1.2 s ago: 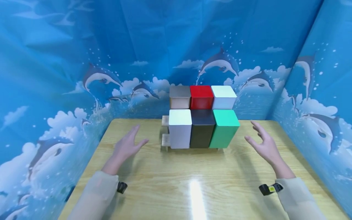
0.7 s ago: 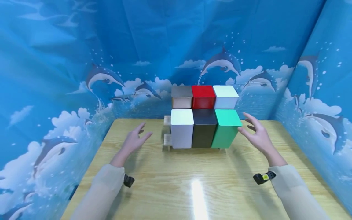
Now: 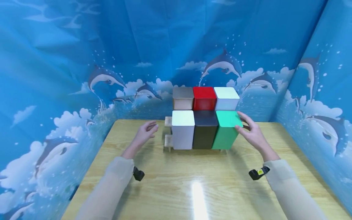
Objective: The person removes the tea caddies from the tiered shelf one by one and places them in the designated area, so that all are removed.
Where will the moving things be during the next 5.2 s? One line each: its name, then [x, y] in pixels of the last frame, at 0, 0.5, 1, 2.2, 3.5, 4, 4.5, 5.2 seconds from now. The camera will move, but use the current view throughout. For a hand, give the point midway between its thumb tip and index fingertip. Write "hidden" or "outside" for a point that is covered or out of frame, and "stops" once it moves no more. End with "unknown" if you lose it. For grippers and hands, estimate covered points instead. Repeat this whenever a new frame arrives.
green tea caddy: [227, 130] [227, 130] [228, 130] [228, 132] [231, 142] [229, 148] [234, 152] [221, 161]
left hand: [157, 123] [160, 121] [164, 119] [167, 120] stops
right hand: [237, 118] [232, 121] [232, 122] [234, 127] [237, 136] [236, 144] [239, 148] [226, 157]

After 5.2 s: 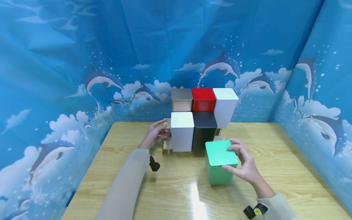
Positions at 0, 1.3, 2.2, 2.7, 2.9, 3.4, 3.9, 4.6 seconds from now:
green tea caddy: [221, 163] [193, 163] [176, 162] [172, 162] stops
right hand: [226, 159] [196, 159] [180, 159] [176, 158] [175, 158] [175, 157] [179, 157] [196, 155]

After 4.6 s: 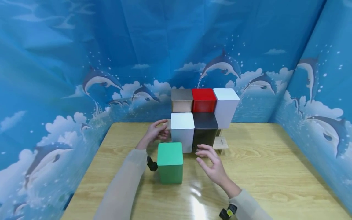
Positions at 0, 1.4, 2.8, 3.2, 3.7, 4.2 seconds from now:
right hand: [196, 157] [219, 146] [213, 122] [209, 122] [209, 127] [210, 131]

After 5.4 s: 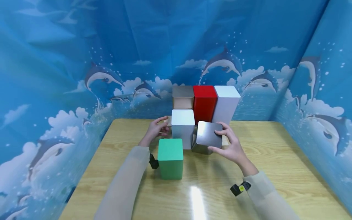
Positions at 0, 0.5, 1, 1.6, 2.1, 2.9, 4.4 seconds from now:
black tea caddy: [207, 139] [209, 147] [210, 155] [204, 156] [199, 156] [195, 158] [196, 159]
right hand: [213, 140] [215, 148] [216, 154] [206, 155] [202, 154] [197, 153] [202, 144]

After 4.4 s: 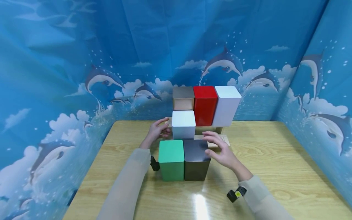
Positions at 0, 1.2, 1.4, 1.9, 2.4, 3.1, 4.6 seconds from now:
white tea caddy: [184, 128] [184, 128] [184, 128] [184, 128] [184, 129] [184, 130] [202, 130]
right hand: [203, 145] [193, 122] [191, 121] [187, 122] [187, 126] [186, 128] [204, 127]

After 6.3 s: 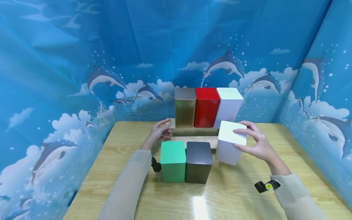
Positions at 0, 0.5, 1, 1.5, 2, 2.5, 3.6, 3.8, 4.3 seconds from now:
white tea caddy: [230, 143] [233, 147] [234, 153] [232, 158] [228, 162] [226, 163] [222, 160] stops
right hand: [236, 140] [238, 145] [239, 150] [236, 154] [232, 159] [231, 160] [226, 155] [227, 153] [231, 145]

